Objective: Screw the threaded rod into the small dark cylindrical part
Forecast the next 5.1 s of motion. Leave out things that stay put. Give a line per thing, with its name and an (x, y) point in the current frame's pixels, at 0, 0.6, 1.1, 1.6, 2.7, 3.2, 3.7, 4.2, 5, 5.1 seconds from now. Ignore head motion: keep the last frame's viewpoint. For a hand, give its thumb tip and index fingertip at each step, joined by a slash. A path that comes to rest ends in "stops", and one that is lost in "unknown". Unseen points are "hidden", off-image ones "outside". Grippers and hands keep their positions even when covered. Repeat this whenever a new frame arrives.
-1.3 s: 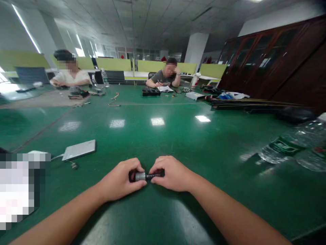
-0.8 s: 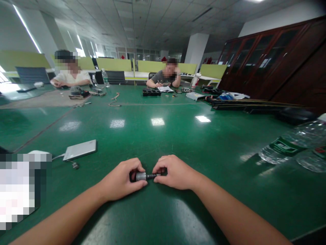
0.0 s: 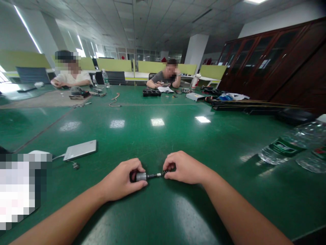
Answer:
black spiral threaded rod: (166, 171) (158, 175) (155, 175) (155, 176) (157, 176) (163, 174) (168, 172) (154, 175) stops
right hand: (166, 177)/(164, 173) (157, 179)/(154, 176) (152, 180)/(147, 177) (153, 181)/(148, 177) (156, 181)/(155, 177) (161, 180)/(159, 176) (167, 178)/(164, 175) (152, 181)/(149, 177) stops

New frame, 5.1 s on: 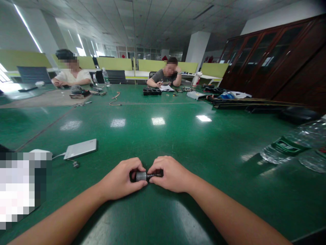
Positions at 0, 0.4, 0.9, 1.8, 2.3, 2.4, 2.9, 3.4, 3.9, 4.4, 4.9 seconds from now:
black spiral threaded rod: (154, 175) (154, 175) (155, 175) (164, 173) (166, 172) (163, 172) (153, 174) (153, 173) (152, 174) (152, 172) (154, 171)
right hand: (152, 180)/(147, 177) (152, 180)/(148, 177) (154, 181)/(150, 178) (163, 179)/(160, 176) (165, 178)/(161, 175) (161, 178)/(158, 175) (149, 179)/(147, 176) (148, 179)/(146, 175) (149, 179)/(147, 175) (149, 177)/(146, 173) (155, 175)/(153, 173)

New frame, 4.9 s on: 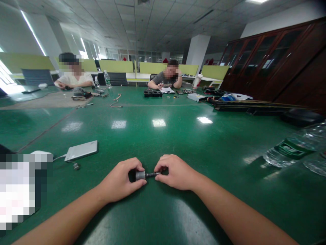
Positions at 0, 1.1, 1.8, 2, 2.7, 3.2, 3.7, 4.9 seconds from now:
black spiral threaded rod: (155, 174) (155, 175) (154, 175) (154, 175) (159, 174) (166, 171) (155, 174) (155, 176)
right hand: (156, 178)/(155, 175) (153, 181)/(148, 175) (150, 181)/(147, 176) (151, 180)/(148, 176) (158, 179)/(155, 176) (165, 176)/(161, 173) (153, 178)/(150, 173) (151, 181)/(148, 177)

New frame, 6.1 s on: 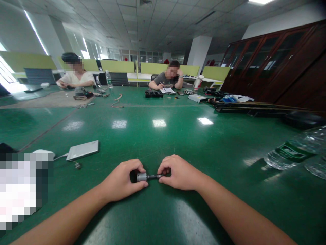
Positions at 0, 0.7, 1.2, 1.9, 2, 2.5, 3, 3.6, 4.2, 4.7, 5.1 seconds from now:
black spiral threaded rod: (163, 175) (168, 173) (154, 176) (153, 173) (153, 174) (154, 174) (155, 175) (159, 175) (167, 171) (155, 174) (156, 174)
right hand: (161, 180)/(160, 178) (168, 178)/(165, 176) (156, 180)/(153, 175) (148, 178)/(147, 174) (149, 178)/(147, 174) (148, 181)/(145, 175) (153, 179)/(150, 176) (157, 179)/(155, 176) (165, 176)/(161, 173) (150, 179)/(147, 175) (150, 178)/(148, 174)

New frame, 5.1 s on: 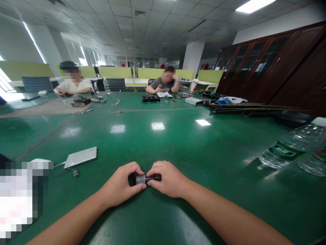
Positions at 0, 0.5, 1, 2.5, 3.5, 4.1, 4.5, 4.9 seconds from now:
black spiral threaded rod: (153, 178) (154, 178) (155, 178) (163, 175) (156, 177) (153, 176) (156, 177) (158, 176)
right hand: (148, 183)/(145, 179) (150, 183)/(148, 180) (153, 183)/(150, 179) (161, 180)/(157, 178) (149, 183)/(148, 178) (147, 181)/(146, 176) (155, 185)/(149, 177) (155, 183)/(150, 177)

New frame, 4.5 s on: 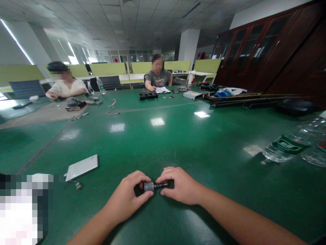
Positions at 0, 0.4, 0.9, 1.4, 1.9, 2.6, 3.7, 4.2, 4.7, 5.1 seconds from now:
silver and black cylindrical part with shaft: (149, 186) (150, 187) (149, 182) (149, 179) (150, 179) stops
black spiral threaded rod: (162, 185) (164, 184) (162, 180) (162, 176) (168, 175) (173, 172) (164, 176) (165, 176) stops
left hand: (150, 192)/(152, 187) (152, 194)/(151, 188) (151, 186)/(150, 181) (151, 184)/(148, 179) (152, 183)/(150, 179) (153, 183)/(150, 179) stops
right hand: (162, 194)/(156, 186) (161, 191)/(157, 185) (159, 187)/(155, 182) (162, 181)/(160, 178) (166, 179)/(164, 177) (171, 176)/(169, 175) (160, 182)/(156, 178) (162, 181)/(159, 178) (163, 182)/(161, 178) (164, 180)/(162, 177)

